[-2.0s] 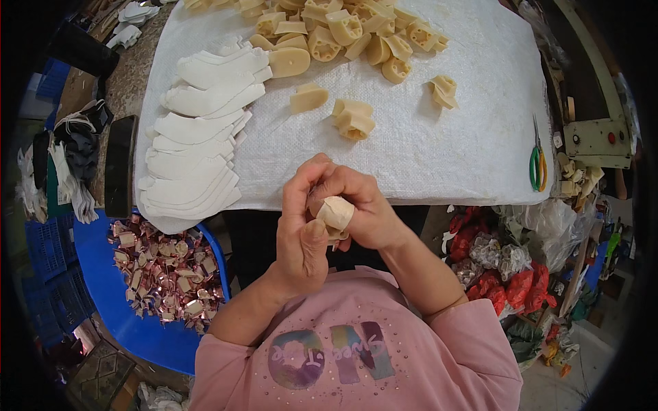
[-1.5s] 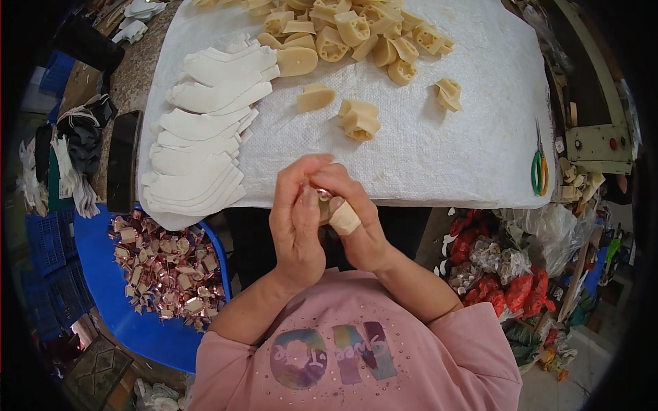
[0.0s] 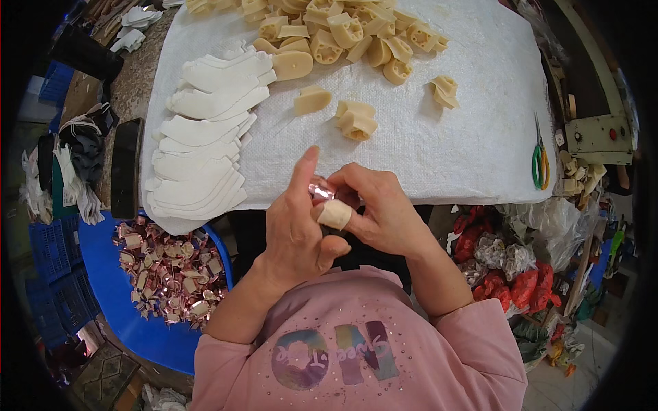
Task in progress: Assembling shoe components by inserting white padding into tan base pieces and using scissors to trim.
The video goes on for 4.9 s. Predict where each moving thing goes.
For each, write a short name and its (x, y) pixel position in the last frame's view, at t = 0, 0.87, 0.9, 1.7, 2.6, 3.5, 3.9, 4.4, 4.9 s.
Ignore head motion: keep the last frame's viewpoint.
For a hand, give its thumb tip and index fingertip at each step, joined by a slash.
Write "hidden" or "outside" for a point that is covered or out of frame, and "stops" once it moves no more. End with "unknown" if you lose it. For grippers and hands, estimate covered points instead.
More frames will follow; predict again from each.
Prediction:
tan heel block with pink foil cover: (322, 195) (339, 216) (339, 217) (320, 195) (205, 221) hidden hidden hidden hidden
tan plastic heel block: (356, 109) (356, 109) (356, 109) (356, 109) (356, 109) (356, 109) (356, 109) (356, 109) (383, 107)
white strip with pink foil side: hidden hidden hidden hidden hidden (204, 192) (307, 156) (271, 164) (348, 133)
left hand: (347, 245)/(300, 151) (344, 220)/(325, 193) (345, 220)/(325, 195) (339, 196)/(304, 184) (207, 229)/(196, 219) (182, 200)/(164, 180) (175, 204)/(151, 186) (277, 166)/(300, 154) (360, 141)/(372, 121)
right hand: (328, 205)/(333, 182) (349, 190)/(341, 192) (351, 192)/(340, 194) (336, 180)/(319, 167) (276, 181)/(262, 158) (192, 179)/(178, 178) (309, 123)/(315, 102) (367, 154)/(359, 126) (391, 142)/(367, 120)

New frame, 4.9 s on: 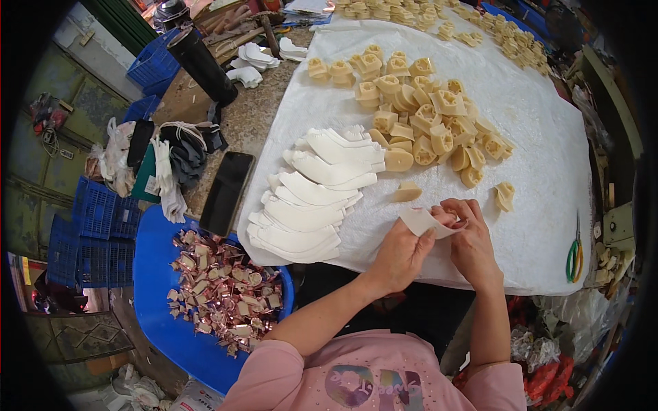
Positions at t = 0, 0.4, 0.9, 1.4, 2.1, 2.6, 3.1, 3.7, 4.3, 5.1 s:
tan plastic heel block: (454, 206) (468, 206) (466, 236) (412, 278) (408, 271) (408, 263) (411, 272) (401, 272) (410, 284) (410, 289)
white strip with pink foil side: (427, 223) (438, 218) (385, 230) (385, 254) (386, 262) (397, 266) (403, 275) (392, 285) (420, 272) (417, 292)
left hand: (435, 232)/(445, 216) (440, 235)/(449, 211) (390, 236)/(405, 227) (384, 262)/(410, 247) (384, 267)/(398, 248) (391, 268)/(395, 257) (402, 278)/(402, 266) (395, 279)/(398, 277) (396, 291)/(401, 290) (395, 290)/(395, 293)
right hand: (455, 233)/(440, 214) (470, 220)/(469, 200) (469, 244)/(474, 223) (411, 276)/(427, 270) (411, 273)/(421, 266) (416, 282)/(414, 273) (413, 284)/(412, 275) (408, 284)/(408, 271) (439, 280)/(426, 268) (415, 289)/(410, 263)

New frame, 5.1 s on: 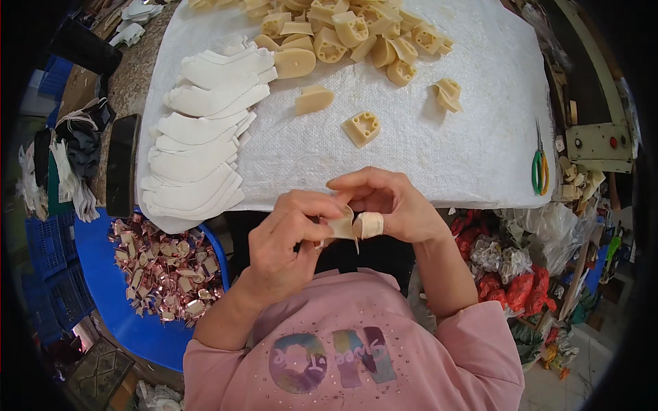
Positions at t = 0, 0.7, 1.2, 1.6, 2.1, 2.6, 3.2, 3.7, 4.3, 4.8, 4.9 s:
tan plastic heel block: (340, 223) (335, 209) (345, 206) (339, 196) (322, 208) (330, 221) (323, 200) (329, 207) (329, 202) (334, 212) (335, 217)
white strip with pink foil side: (353, 224) (331, 192) (341, 195) (327, 195) (310, 192) (324, 210) (309, 191) (318, 193) (316, 188) (329, 233) (330, 239)
left hand: (323, 227)/(322, 233) (327, 204)/(323, 191) (340, 207)/(326, 194) (332, 227)/(325, 197) (314, 210)/(318, 165) (313, 216)/(320, 166) (316, 212)/(303, 153) (333, 223)/(307, 157) (327, 219)/(315, 177) (339, 218)/(318, 189) (344, 221)/(320, 197)
right hand: (349, 221)/(336, 188) (343, 198)/(335, 182) (342, 201)/(349, 188) (345, 208)/(337, 165) (325, 222)/(323, 184) (323, 213)/(304, 204) (337, 188)/(310, 172) (335, 188)/(316, 177) (347, 177)/(337, 182) (342, 187)/(330, 189) (347, 193)/(330, 193)

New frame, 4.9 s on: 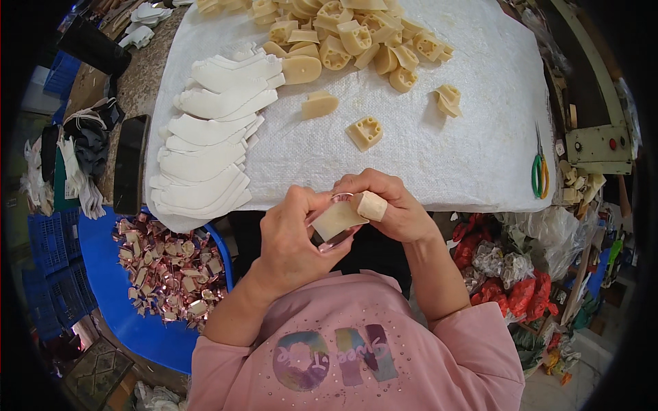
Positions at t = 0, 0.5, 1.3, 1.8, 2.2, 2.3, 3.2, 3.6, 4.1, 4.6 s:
tan plastic heel block: (337, 220) (325, 211) (300, 209) (147, 273) hidden hidden hidden hidden hidden hidden
tan plastic heel block: (365, 133) (365, 133) (365, 133) (365, 133) (365, 133) (365, 133) (362, 134) (361, 134) (403, 131) (328, 212)
white strip with pink foil side: (333, 240) (335, 225) (307, 204) (148, 270) hidden hidden hidden hidden hidden hidden
white strip with pink foil side: hidden hidden hidden (212, 196) (212, 196) (204, 197) (337, 169) (299, 177) (298, 175) (302, 189)
left hand: (346, 224)/(323, 200) (345, 214)/(310, 200) (314, 218)/(296, 208) (150, 275)/(137, 268) (182, 225)/(158, 209) (184, 209)/(159, 190) (241, 226)/(221, 196) (283, 181)/(306, 170) (275, 172)/(300, 158) (282, 193)/(311, 175)
right hand: (349, 196)/(332, 197) (347, 189)/(323, 185) (313, 217)/(313, 198) (258, 182)/(241, 168) (204, 194)/(190, 186) (193, 194)/(181, 186) (321, 181)/(323, 163) (376, 149)/(358, 124) (405, 146)/(408, 124) (336, 207)/(342, 196)

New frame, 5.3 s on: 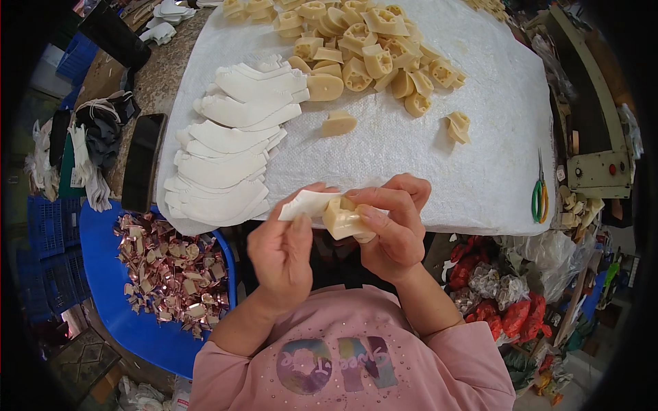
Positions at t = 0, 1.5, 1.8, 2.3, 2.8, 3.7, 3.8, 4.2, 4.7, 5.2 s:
tan plastic heel block: (344, 218) (340, 222) (320, 212) (351, 223) (350, 243) (347, 214) (347, 221) (339, 221) (331, 232) (349, 249)
white strip with pink foil side: (311, 204) (326, 234) (344, 190) (358, 214) (370, 252) (362, 200) (363, 207) (370, 220) (343, 213) (346, 264)
left hand: (302, 214)/(320, 196) (337, 226)/(336, 228) (316, 227)/(312, 226) (339, 236)/(341, 232) (347, 243)/(336, 244) (349, 216)/(346, 207) (352, 220)/(347, 212) (346, 227)/(338, 228) (329, 228)/(340, 184) (328, 249)/(331, 185)
right hand: (349, 218)/(358, 209) (354, 230)/(348, 222) (359, 230)/(359, 216) (380, 222)/(358, 211) (357, 238)/(350, 214) (366, 216)/(361, 202) (365, 217)/(365, 204) (380, 218)/(365, 180) (336, 254)/(339, 199) (329, 227)/(322, 228)

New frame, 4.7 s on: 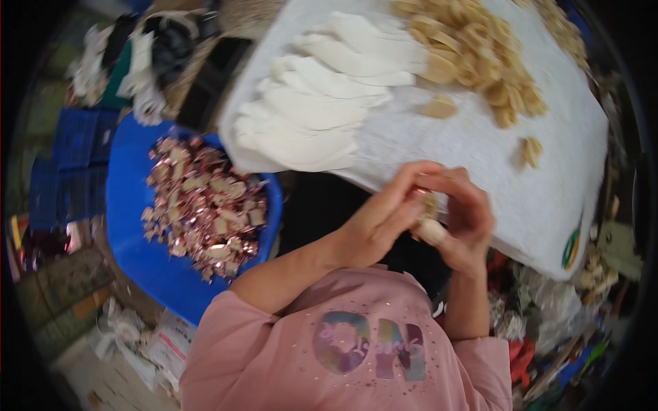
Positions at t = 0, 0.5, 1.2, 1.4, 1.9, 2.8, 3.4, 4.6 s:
tan plastic heel block: (426, 207) (429, 229) (417, 199) (419, 190) (426, 194) (418, 205) (391, 189) hidden
white strip with pink foil side: (419, 194) (426, 244) (416, 190) (409, 180) (417, 213) (419, 223) (400, 202) hidden
left hand: (421, 202)/(434, 164) (425, 222)/(427, 162) (414, 192)/(419, 153) (388, 170)/(410, 136) (429, 220)/(426, 171) (427, 211)/(420, 189) (396, 192)/(382, 168) (287, 166)/(268, 119)
right hand: (412, 231)/(437, 177) (417, 202)/(407, 202) (423, 209)/(420, 177) (450, 186)/(421, 157) (444, 194)/(440, 183) (438, 186)/(420, 180) (417, 177)/(405, 162) (283, 140)/(278, 127)

